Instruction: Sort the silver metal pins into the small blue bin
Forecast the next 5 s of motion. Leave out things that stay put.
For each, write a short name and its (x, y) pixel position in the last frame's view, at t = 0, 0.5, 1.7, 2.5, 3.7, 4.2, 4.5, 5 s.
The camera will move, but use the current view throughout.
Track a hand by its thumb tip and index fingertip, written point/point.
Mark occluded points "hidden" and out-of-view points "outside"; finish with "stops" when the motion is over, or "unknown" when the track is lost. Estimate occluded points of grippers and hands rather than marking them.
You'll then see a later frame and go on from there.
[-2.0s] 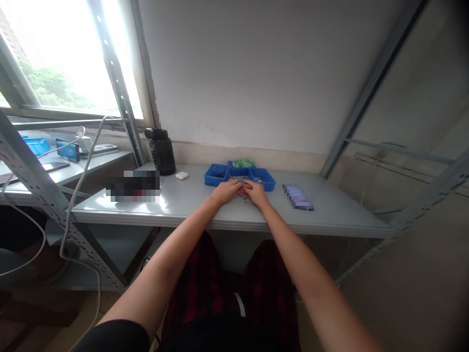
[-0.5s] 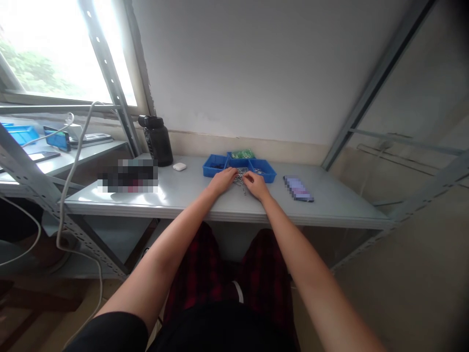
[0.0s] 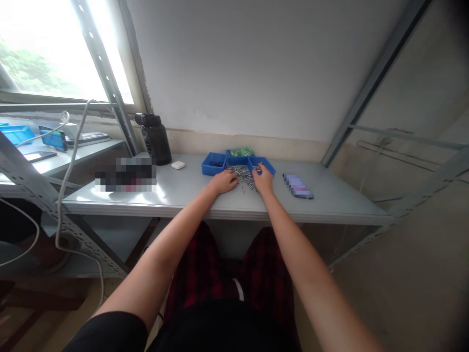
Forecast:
left hand: (238, 183)/(238, 178) (237, 184)/(237, 178) (236, 183)/(235, 185) (234, 176)/(239, 175) (237, 169)/(234, 177) (239, 174)/(238, 179) (239, 179)/(238, 179) (237, 181)/(236, 182)
right hand: (253, 169)/(256, 164) (253, 170)/(257, 165) (241, 175)/(235, 175) (239, 180)/(240, 182) (238, 173)/(240, 176) (241, 176)/(246, 181) (241, 176)/(245, 179) (240, 178)/(245, 184)

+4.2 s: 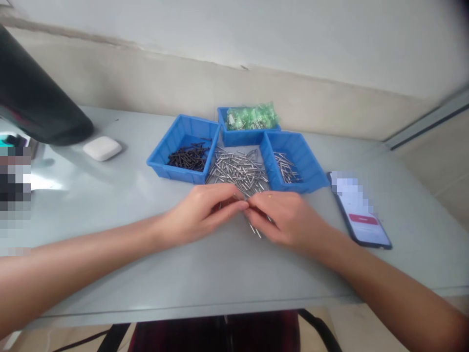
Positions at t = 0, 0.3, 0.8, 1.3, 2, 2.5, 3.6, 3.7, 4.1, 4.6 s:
left hand: (244, 206)/(240, 212) (241, 216)/(240, 212) (237, 217)/(235, 217) (240, 207)/(238, 210) (241, 227)/(245, 224) (240, 224)/(246, 221) (235, 215)/(232, 220) (235, 215)/(232, 219) (233, 211)/(238, 208) (231, 210)/(243, 207)
right hand: (248, 212)/(259, 224) (248, 208)/(256, 216) (244, 214)/(256, 226) (252, 207)/(244, 201) (277, 175)/(276, 143) (278, 167)/(282, 141) (247, 216)/(238, 214) (246, 216)/(237, 212) (250, 212)/(240, 205) (249, 211)/(244, 209)

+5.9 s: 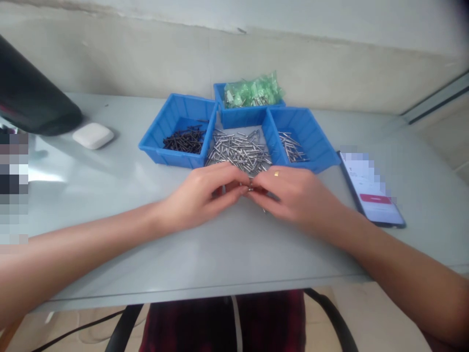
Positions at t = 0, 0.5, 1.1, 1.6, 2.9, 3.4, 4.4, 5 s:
silver metal pin: (250, 189) (253, 194) (245, 181) (243, 183) (247, 183) (247, 185) (250, 177) (244, 182)
left hand: (242, 191)/(248, 191) (240, 199)/(249, 197) (242, 189)/(247, 185) (238, 188)/(242, 183) (245, 188)/(241, 185) (246, 192)/(238, 195) (242, 189)/(240, 191) (243, 187)/(243, 186)
right hand: (251, 192)/(258, 196) (246, 198)/(257, 199) (252, 193)/(256, 200) (251, 194)/(254, 195) (256, 190)/(251, 193) (258, 195)/(235, 178) (258, 184)/(250, 178) (256, 189)/(253, 191)

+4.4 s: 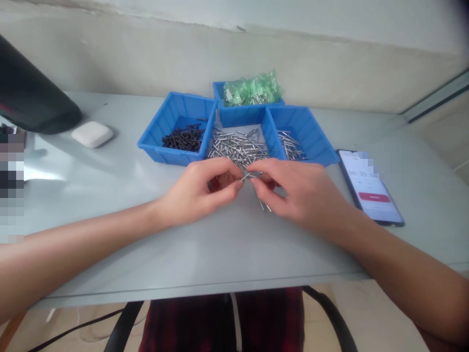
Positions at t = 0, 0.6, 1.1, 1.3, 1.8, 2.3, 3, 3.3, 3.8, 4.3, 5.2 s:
silver metal pin: (249, 175) (242, 179) (242, 179) (243, 179) (242, 180) (242, 180) (242, 182) (242, 183) stops
left hand: (241, 186)/(239, 189) (242, 185)/(241, 184) (243, 185)/(242, 185) (243, 185)/(242, 186) (243, 186)/(242, 187) (243, 187)/(243, 187) (242, 190)/(242, 190) (243, 190)/(241, 192) (242, 193)/(242, 194) (240, 194)/(241, 196) (241, 196)/(241, 198)
right hand: (257, 182)/(248, 175) (255, 187)/(251, 189) (255, 188)/(252, 190) (254, 189)/(253, 192) (254, 188)/(252, 192) (253, 190)/(253, 194) (253, 192)/(251, 196) (253, 193)/(251, 197) (252, 194)/(252, 199) stops

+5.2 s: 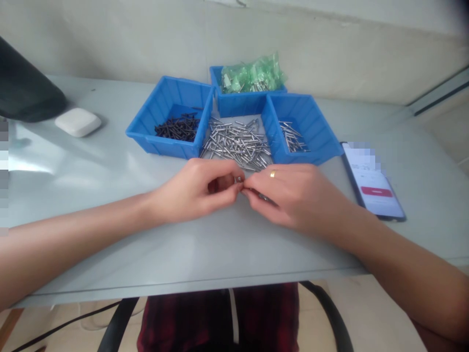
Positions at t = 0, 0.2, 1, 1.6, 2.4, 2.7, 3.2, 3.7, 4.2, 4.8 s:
left hand: (238, 191)/(238, 193) (238, 188)/(239, 190) (239, 187)/(232, 191) (240, 186)/(236, 190) (241, 181)/(236, 184) (239, 182)/(232, 188) (238, 185)/(227, 191) (238, 188)/(231, 192) (239, 189)/(235, 191) (240, 191)/(234, 196)
right hand: (250, 192)/(252, 196) (250, 190)/(251, 193) (252, 183)/(242, 181) (251, 182)/(250, 187) (250, 185)/(250, 190) (252, 185)/(242, 178) (253, 186)/(235, 171) (252, 185)/(236, 173) (253, 185)/(236, 171) (253, 186)/(241, 179)

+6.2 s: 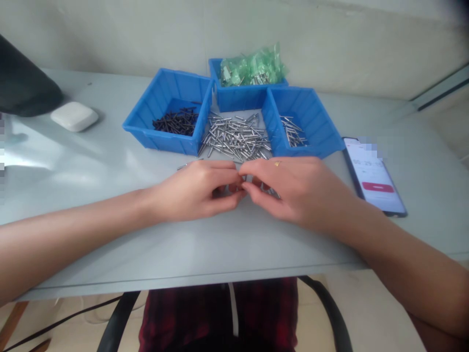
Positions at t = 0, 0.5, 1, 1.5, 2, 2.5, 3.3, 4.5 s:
left hand: (237, 195)/(239, 199) (239, 194)/(238, 197) (236, 195)/(237, 199) (237, 197)/(237, 200) (237, 197)/(237, 201) (237, 198)/(237, 200) (240, 187)/(236, 192) (240, 184)/(237, 188)

